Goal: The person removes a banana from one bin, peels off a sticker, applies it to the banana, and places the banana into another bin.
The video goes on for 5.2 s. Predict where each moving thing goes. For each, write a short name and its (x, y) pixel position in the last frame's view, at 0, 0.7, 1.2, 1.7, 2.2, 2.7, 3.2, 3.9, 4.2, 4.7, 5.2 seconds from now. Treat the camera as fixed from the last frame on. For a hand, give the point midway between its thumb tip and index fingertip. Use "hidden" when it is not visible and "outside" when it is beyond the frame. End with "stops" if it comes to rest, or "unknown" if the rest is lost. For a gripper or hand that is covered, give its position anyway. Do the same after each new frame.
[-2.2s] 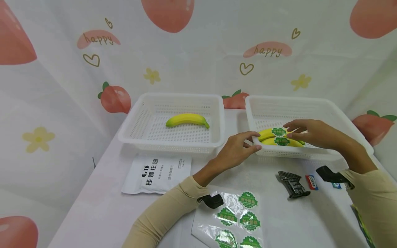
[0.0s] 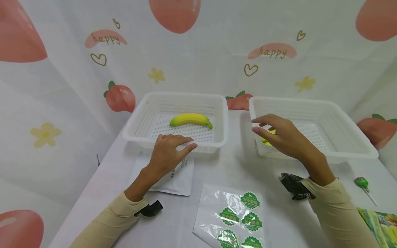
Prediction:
yellow banana: (191, 119) (191, 119) (191, 119) (188, 119) (189, 123) (187, 114) (205, 115) (239, 156) (239, 166) stops
left hand: (193, 144) (193, 145) (193, 145) (193, 145) (193, 145) (193, 144) (193, 144) (193, 144) (193, 144) (196, 145) (234, 198)
right hand: (252, 128) (198, 112) (194, 112) (193, 120) (197, 125) (196, 116) (217, 118) (252, 161) (251, 171) (248, 169) (247, 166)

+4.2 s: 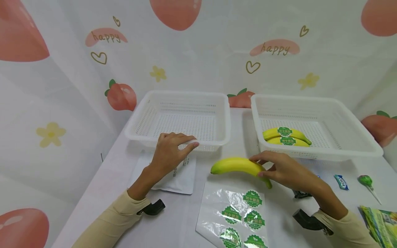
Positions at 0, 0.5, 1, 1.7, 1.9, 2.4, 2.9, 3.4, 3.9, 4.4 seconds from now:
round green sticker: (252, 198) (252, 198) (252, 198) (251, 194) (250, 192) (247, 186) (247, 184) (246, 180) (249, 173) (241, 170)
glossy sheet of green stickers: (232, 216) (232, 216) (232, 216) (231, 212) (231, 211) (231, 207) (231, 206) (231, 207) (233, 210) (233, 211)
left hand: (195, 143) (198, 143) (236, 197) (239, 194) (238, 192) (238, 187) (239, 184) (239, 186) (245, 179) (237, 167)
right hand: (253, 169) (250, 167) (249, 164) (249, 164) (249, 162) (245, 183) (245, 189) (250, 187) (251, 180) (246, 166)

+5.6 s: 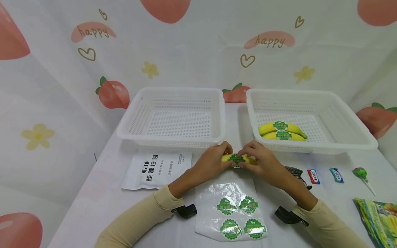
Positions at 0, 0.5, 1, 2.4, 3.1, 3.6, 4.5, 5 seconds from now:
yellow banana: (238, 159) (238, 161) (238, 160) (240, 166) (253, 166) (297, 123) (285, 103) (281, 115)
round green sticker: (236, 160) (236, 161) (235, 160) (238, 165) (255, 166) (299, 123) (285, 102) (279, 113)
left hand: (233, 159) (235, 161) (235, 162) (256, 139) (261, 135) stops
right hand: (238, 162) (236, 161) (236, 162) (245, 169) (265, 167) (311, 127) (297, 106) (290, 115)

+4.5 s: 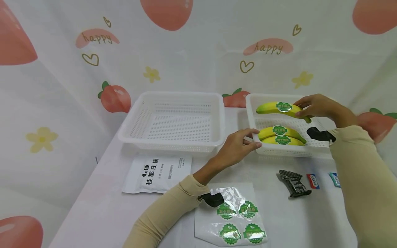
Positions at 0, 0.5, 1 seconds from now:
yellow banana: (284, 107) (280, 119) (278, 123)
round green sticker: (283, 107) (278, 117) (276, 121)
right hand: (296, 110) (289, 119) (287, 124)

